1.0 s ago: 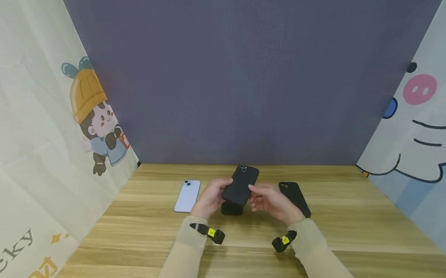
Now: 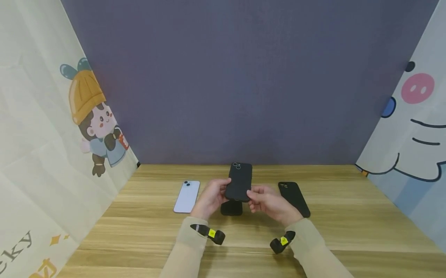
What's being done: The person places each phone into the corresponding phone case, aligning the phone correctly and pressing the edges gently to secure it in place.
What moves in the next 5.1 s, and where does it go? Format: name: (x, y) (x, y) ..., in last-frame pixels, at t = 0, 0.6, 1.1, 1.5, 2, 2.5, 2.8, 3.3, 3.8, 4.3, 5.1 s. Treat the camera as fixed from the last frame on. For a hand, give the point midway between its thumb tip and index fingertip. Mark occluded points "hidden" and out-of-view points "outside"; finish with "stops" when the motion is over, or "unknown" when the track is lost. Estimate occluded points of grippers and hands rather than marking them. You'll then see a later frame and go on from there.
phone in black case: (239, 181) (238, 187) (235, 188) (230, 188) (218, 189) (213, 192) (211, 195) stops
left hand: (235, 182) (237, 187) (240, 193) (234, 191) (224, 193) (220, 198) (218, 199) (219, 202) (218, 202) (215, 197) (204, 196)
right hand: (250, 197) (247, 204) (241, 206) (243, 204) (265, 194) (281, 200) (287, 200) (290, 200) stops

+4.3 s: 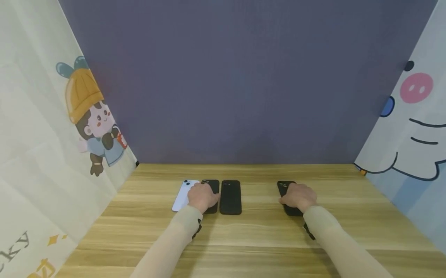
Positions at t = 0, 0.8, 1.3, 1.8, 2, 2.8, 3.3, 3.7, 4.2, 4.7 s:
pale lavender phone: (185, 195) (185, 195) (185, 195) (185, 195) (186, 196) (186, 195) (187, 195) (187, 194) (188, 188) (195, 190)
left hand: (214, 196) (203, 195) (190, 192) (190, 194) (190, 195) (184, 193) (181, 194) (181, 192) (183, 188) (192, 190)

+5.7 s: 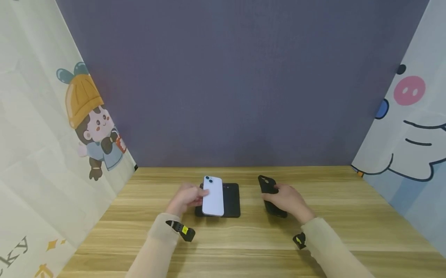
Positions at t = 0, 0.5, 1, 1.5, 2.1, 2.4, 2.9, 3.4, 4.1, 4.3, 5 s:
pale lavender phone: (213, 195) (220, 196) (227, 198) (233, 198) (237, 197) (238, 196) (239, 196) (239, 195) stops
black phone case: (272, 196) (266, 196) (260, 195) (253, 195) (248, 195) (247, 195) (245, 195) stops
left hand: (209, 196) (216, 197) (223, 198) (230, 198) (236, 197) (237, 196) stops
right hand: (270, 192) (264, 192) (259, 191) (252, 191) (248, 192) (247, 191) (247, 189) (253, 194) stops

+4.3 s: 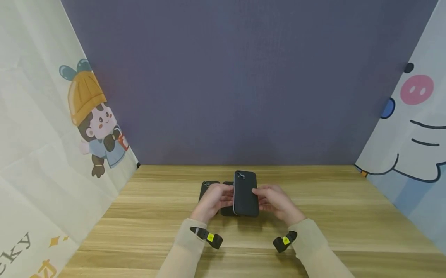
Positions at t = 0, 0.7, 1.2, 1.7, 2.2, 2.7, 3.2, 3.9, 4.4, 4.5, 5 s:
pale lavender phone: (245, 194) (245, 194) (245, 199) (245, 201) (246, 203) (247, 206) (249, 212) (255, 204) (252, 196) (250, 195) (244, 193)
black phone case: (246, 193) (245, 194) (245, 199) (245, 201) (246, 203) (247, 206) (249, 212) (255, 204) (252, 196) (250, 195) (244, 193)
left hand: (238, 190) (241, 192) (242, 195) (244, 197) (244, 198) (245, 200) (248, 206) (246, 205) (240, 192) (238, 189) (233, 187)
right hand: (255, 193) (255, 193) (261, 185) (262, 187) (262, 188) (259, 188) (255, 191) (264, 182) (266, 180) (265, 181) (261, 184)

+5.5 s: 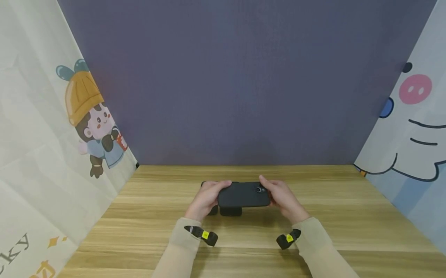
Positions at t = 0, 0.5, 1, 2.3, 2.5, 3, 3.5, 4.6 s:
pale lavender phone: (244, 194) (244, 195) (242, 195) (246, 185) (246, 185) (244, 182) (245, 180) (243, 177)
black phone case: (244, 194) (244, 195) (242, 195) (246, 185) (246, 185) (244, 182) (245, 180) (243, 177)
right hand: (261, 185) (261, 185) (257, 189) (265, 183) (265, 183) (257, 189) (253, 191) (251, 195)

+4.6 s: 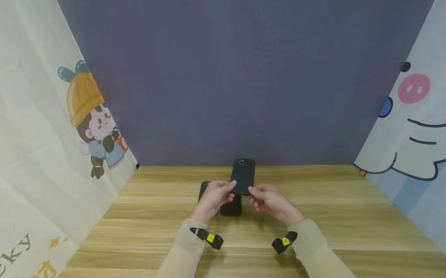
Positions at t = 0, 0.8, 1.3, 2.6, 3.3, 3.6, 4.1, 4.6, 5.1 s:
pale lavender phone: (242, 177) (247, 181) (248, 182) (257, 192) (257, 196) stops
black phone case: (242, 177) (247, 181) (248, 182) (257, 192) (257, 196) stops
left hand: (238, 187) (242, 193) (241, 188) (251, 200) (251, 203) (251, 202) (250, 206) stops
right hand: (251, 195) (256, 191) (257, 192) (268, 202) (267, 204) (267, 204) (269, 206) stops

